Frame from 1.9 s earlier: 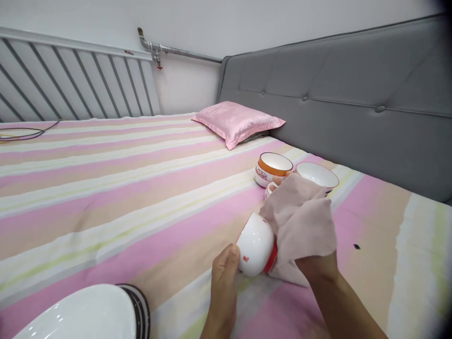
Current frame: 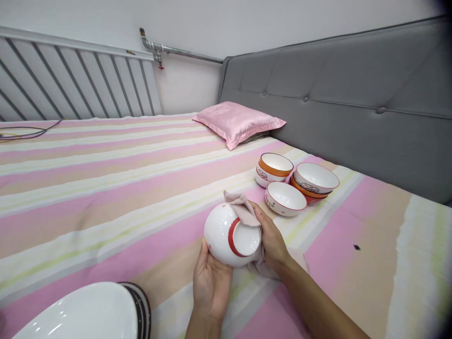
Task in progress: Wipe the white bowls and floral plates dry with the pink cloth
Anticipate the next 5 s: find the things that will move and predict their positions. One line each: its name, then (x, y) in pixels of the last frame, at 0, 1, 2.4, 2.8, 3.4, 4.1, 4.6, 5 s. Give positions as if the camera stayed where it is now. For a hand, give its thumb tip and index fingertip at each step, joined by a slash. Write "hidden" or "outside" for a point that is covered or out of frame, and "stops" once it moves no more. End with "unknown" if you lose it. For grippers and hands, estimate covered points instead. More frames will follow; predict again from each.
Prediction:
white bowl with red foot: (232, 234) (220, 229) (240, 256) (258, 269) (264, 270) (252, 268) (257, 276) (257, 277)
pink cloth: (258, 235) (264, 242) (245, 246) (243, 246) (249, 238) (239, 248) (247, 244) (245, 245)
left hand: (208, 240)/(210, 223) (208, 236)/(217, 217) (257, 279)/(268, 275) (270, 298)/(268, 280) (282, 284)/(279, 275) (265, 293)/(265, 266) (271, 323)/(266, 314) (271, 281)/(265, 280)
right hand: (257, 206)/(242, 198) (238, 230)/(232, 210) (235, 239)/(222, 223) (244, 229)/(230, 225) (251, 223)/(237, 232) (238, 239)/(226, 228) (245, 225)/(233, 237) (243, 228)/(236, 240)

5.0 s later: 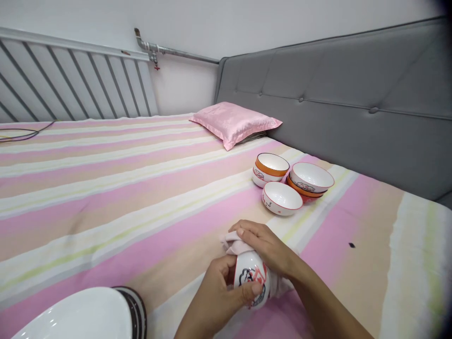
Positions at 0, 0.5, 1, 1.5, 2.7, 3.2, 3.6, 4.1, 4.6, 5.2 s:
white bowl with red foot: (252, 279) (240, 271) (239, 267) (234, 256) (221, 256) (223, 259) (224, 258) (224, 258) (219, 250) (218, 239)
pink cloth: (240, 246) (238, 253) (267, 269) (266, 271) (252, 265) (253, 265) (257, 275) (262, 276) (259, 270) (256, 267)
left hand: (265, 282)/(260, 281) (260, 282)/(262, 277) (241, 292)/(246, 290) (240, 274)/(233, 236) (208, 277)/(206, 226) (206, 281)/(211, 227) (207, 279)/(212, 226) (210, 279)/(211, 225) (212, 269)/(201, 224) (208, 241)/(199, 228)
right hand: (239, 229)/(231, 241) (230, 245)/(230, 242) (238, 224)/(238, 237) (244, 214)/(245, 229) (237, 232)/(227, 226) (241, 226)/(229, 221) (240, 234)/(226, 240) (233, 231)/(231, 246) (242, 230)/(234, 237) (240, 248)/(227, 217)

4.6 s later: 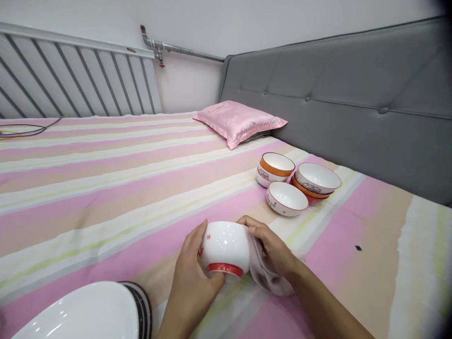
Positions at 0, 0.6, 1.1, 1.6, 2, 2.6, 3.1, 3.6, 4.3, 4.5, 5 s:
white bowl with red foot: (225, 249) (225, 238) (225, 234) (227, 232) (225, 228) (220, 235) (216, 236) (215, 235) (216, 235) (216, 234) (215, 231)
pink cloth: (267, 269) (265, 267) (264, 263) (262, 260) (228, 279) (234, 281) (237, 277) (236, 280) (233, 292) stops
left hand: (218, 267)/(208, 222) (215, 239)/(205, 226) (236, 255)/(197, 225) (268, 280)/(271, 290) (200, 254)/(200, 280) (216, 248)/(201, 225) (225, 246)/(199, 222) (225, 244)/(196, 222) (216, 238)/(197, 226) (214, 236)/(197, 226) (211, 231)/(200, 225)
right hand: (249, 229)/(241, 235) (248, 247)/(234, 215) (246, 234)/(237, 211) (248, 228)/(242, 209) (248, 230)/(239, 211) (241, 232)/(239, 216) (242, 226)/(244, 220) (235, 250)/(225, 224) (232, 265)/(220, 251) (229, 265)/(220, 259) (228, 264)/(218, 256)

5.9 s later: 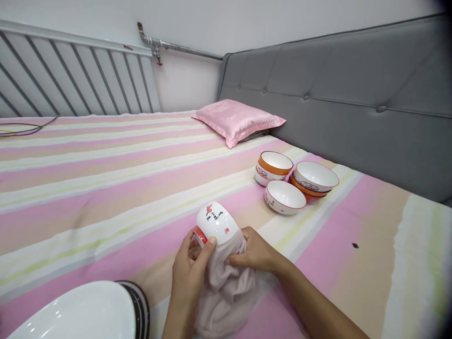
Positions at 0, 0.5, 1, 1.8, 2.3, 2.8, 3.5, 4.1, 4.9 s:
white bowl with red foot: (216, 229) (217, 229) (222, 227) (221, 228) (228, 226) (226, 230) (221, 228) stops
pink cloth: (227, 284) (228, 292) (230, 280) (228, 292) (235, 275) (237, 280) (230, 283) (235, 277) (241, 273)
left hand: (212, 235)/(199, 227) (210, 233)/(199, 226) (215, 238)/(206, 235) (210, 237)/(206, 239) (222, 241)/(213, 252) (221, 254)/(208, 231) (218, 242)/(202, 229) (218, 239)/(206, 233) (225, 249)/(212, 228)
right hand: (227, 262)/(217, 253) (224, 262)/(217, 252) (230, 256)/(227, 247) (227, 260)/(221, 250) (241, 248)/(237, 242) (239, 255)/(234, 247) (229, 258)/(221, 243) (232, 247)/(227, 220) (232, 243)/(236, 219)

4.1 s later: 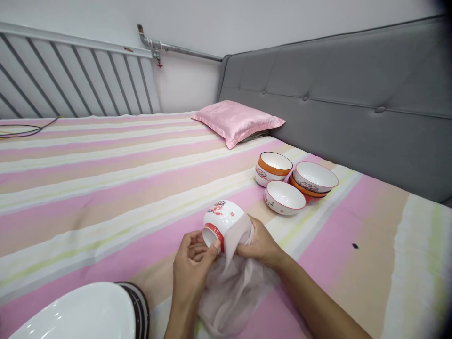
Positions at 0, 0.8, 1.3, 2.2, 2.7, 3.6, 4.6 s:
white bowl with red foot: (224, 226) (224, 227) (221, 225) (230, 227) (225, 226) (205, 233) (204, 236)
pink cloth: (234, 278) (241, 273) (234, 280) (243, 272) (239, 275) (230, 283) (233, 257)
left hand: (218, 240)/(205, 233) (225, 249)/(212, 229) (219, 243)/(202, 229) (229, 248)/(215, 233) (226, 246)/(209, 236) unknown
right hand: (232, 248)/(226, 220) (232, 244)/(236, 219) (229, 251)/(224, 222) (238, 247)/(234, 223) (235, 252)/(229, 228) (232, 252)/(217, 257) (243, 252)/(228, 228)

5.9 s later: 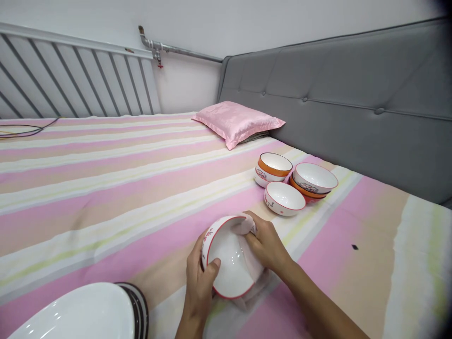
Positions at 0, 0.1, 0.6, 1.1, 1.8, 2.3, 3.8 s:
white bowl with red foot: (232, 257) (234, 260) (241, 275) (244, 280) stops
pink cloth: (245, 226) (245, 226) (237, 234) (233, 243) (234, 245) (241, 238) (240, 240)
left hand: (220, 256)/(215, 227) (222, 256)/(219, 227) (228, 262)/(232, 235) (231, 266)/(235, 260) (231, 263)/(239, 253) (230, 261)/(236, 238) (233, 267)/(239, 237)
right hand: (249, 232)/(234, 220) (250, 232)/(234, 221) (249, 237)/(230, 231) (240, 241)/(226, 241) (237, 245)/(224, 242) (253, 245)/(243, 235) (241, 239)/(227, 238)

